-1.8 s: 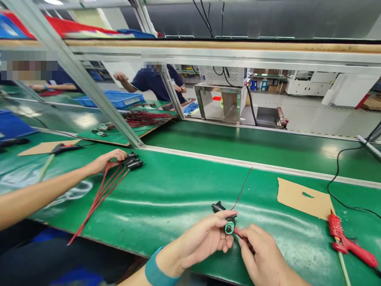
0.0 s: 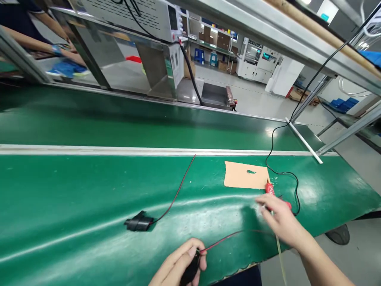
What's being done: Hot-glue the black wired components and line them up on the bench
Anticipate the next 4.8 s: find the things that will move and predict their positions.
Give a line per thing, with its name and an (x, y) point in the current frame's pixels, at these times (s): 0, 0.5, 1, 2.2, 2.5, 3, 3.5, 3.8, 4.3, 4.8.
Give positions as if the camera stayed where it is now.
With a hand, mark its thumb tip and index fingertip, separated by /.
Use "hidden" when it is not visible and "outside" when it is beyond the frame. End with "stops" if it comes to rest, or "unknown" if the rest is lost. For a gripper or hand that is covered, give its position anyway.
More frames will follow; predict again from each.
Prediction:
black component with red wire: hidden (203, 211) (207, 200) (226, 216) (228, 217) (229, 220) stops
red hot glue gun: (271, 193) (270, 197) (290, 185) (262, 203) (259, 208) (257, 207) (256, 208) (256, 208) (256, 209) (253, 214)
right hand: (259, 212)/(252, 207) (281, 206)/(273, 197) (292, 192)/(286, 188) (265, 217)/(259, 217) (261, 225)/(253, 213) (261, 223)/(256, 215) (260, 222)/(256, 215) (261, 222)/(257, 217) (262, 221)/(257, 220) (263, 225)/(254, 216)

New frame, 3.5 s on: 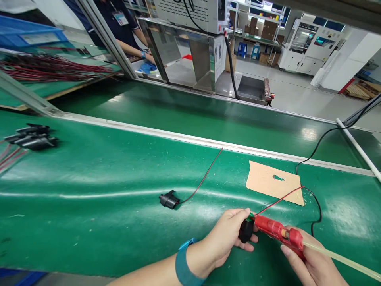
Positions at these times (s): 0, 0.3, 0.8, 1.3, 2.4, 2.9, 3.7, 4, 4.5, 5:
black component with red wire: (246, 229) (246, 230) (246, 230) (247, 230) (246, 231) (247, 234) (246, 233) (247, 232) (242, 227) (226, 223)
red hot glue gun: (282, 234) (282, 233) (281, 235) (278, 240) (273, 256) (276, 259) (278, 260) (278, 257) (318, 228) (344, 210)
left hand: (252, 207)/(258, 222) (253, 208)/(258, 223) (252, 205)/(257, 223) (253, 207)/(257, 223) (251, 210)/(257, 226) (252, 211)/(257, 230) (252, 210)/(255, 229) (254, 210)/(256, 230) (248, 206)/(247, 224) (230, 204)/(236, 211)
right hand: (283, 250)/(279, 237) (284, 250)/(280, 240) (286, 249)/(280, 245) (288, 257)/(277, 240) (291, 268)/(278, 242) (294, 269)/(280, 244) (296, 271)/(283, 246) (294, 271)/(280, 244) unknown

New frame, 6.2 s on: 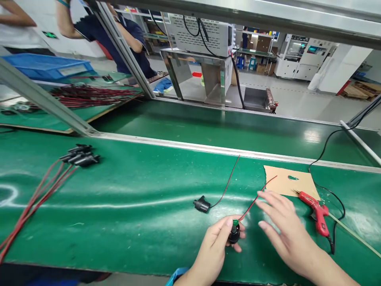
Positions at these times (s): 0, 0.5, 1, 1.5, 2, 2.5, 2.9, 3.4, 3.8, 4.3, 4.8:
black component with red wire: (234, 232) (221, 241) (222, 243) (227, 249) (228, 251) (232, 249) (235, 244) (241, 243) (236, 234) (231, 237) (226, 239)
left hand: (234, 218)/(244, 220) (217, 231)/(230, 225) (228, 242)/(233, 239) (228, 248)/(234, 233) (239, 247)/(241, 227) (240, 246)/(237, 219) (238, 242)/(244, 235) (244, 242)/(247, 233) (240, 231)/(243, 224) (234, 235)/(235, 224) (227, 236)/(232, 224)
right hand: (264, 224)/(256, 207) (231, 233)/(232, 238) (231, 241)/(235, 247) (230, 250)/(240, 258) (237, 248)/(242, 264) (235, 265)/(231, 242) (243, 248)/(236, 240) (246, 248)/(240, 241) (242, 249)/(240, 227) (253, 237)/(253, 251) (253, 231)/(252, 235)

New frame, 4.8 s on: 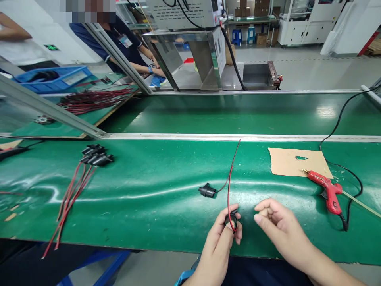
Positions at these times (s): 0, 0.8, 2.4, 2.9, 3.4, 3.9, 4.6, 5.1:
black component with red wire: (231, 221) (227, 228) (192, 173) stops
black component with red wire: hidden hidden (78, 162) (71, 160) (151, 173) (181, 191) (219, 230) (231, 235)
left hand: (231, 219)/(237, 207) (226, 230)/(235, 214) (140, 163)/(142, 161) (120, 163)/(112, 160) (165, 171)/(163, 168) (197, 172)/(200, 173) (223, 213)/(228, 210) (236, 224)/(246, 227)
right hand: (256, 214)/(256, 216) (243, 220)/(237, 207) unknown

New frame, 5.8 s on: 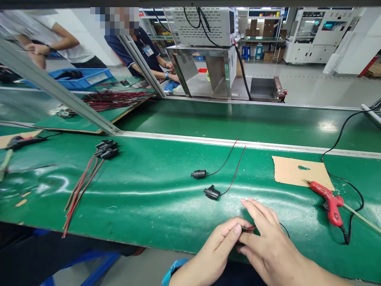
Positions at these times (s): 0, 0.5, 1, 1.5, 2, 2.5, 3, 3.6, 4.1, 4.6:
black component with red wire: (242, 234) (243, 233) (246, 235) (249, 220) (239, 189) (255, 205) (256, 211) stops
red hot glue gun: (329, 199) (329, 199) (329, 199) (324, 196) (334, 196) (339, 209) (297, 219) (290, 219) (290, 220) (286, 224)
left hand: (242, 226)/(253, 232) (245, 227)/(256, 234) (247, 226)/(258, 237) (248, 210)/(256, 218) (234, 179)/(236, 181) (251, 193)/(259, 197) (255, 197)/(263, 201) stops
right hand: (247, 243)/(239, 237) (249, 238)/(240, 243) (251, 239)/(244, 240) (329, 208)/(336, 221) (332, 202)/(332, 210) (332, 225)/(321, 218) (296, 239)/(287, 223) (293, 238)/(282, 220) (293, 237)/(283, 219) (294, 237)/(285, 232)

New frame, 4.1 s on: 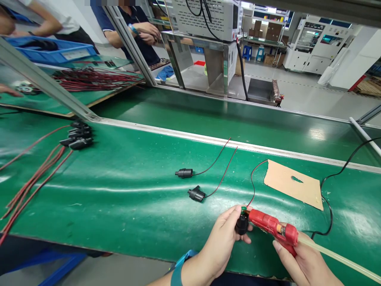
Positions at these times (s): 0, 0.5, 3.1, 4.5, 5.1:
black component with red wire: (242, 222) (242, 222) (229, 234) (218, 243) (219, 245)
red hot glue gun: (276, 229) (272, 233) (332, 213) stops
left hand: (243, 204)/(252, 211) (243, 205)/(252, 209) (229, 218)/(240, 225) (222, 240)/(227, 245) (222, 245)/(228, 241)
right hand: (277, 247)/(269, 227) (278, 247)/(269, 242) (300, 219)/(299, 200) (230, 241)/(235, 255) (241, 245)/(235, 239)

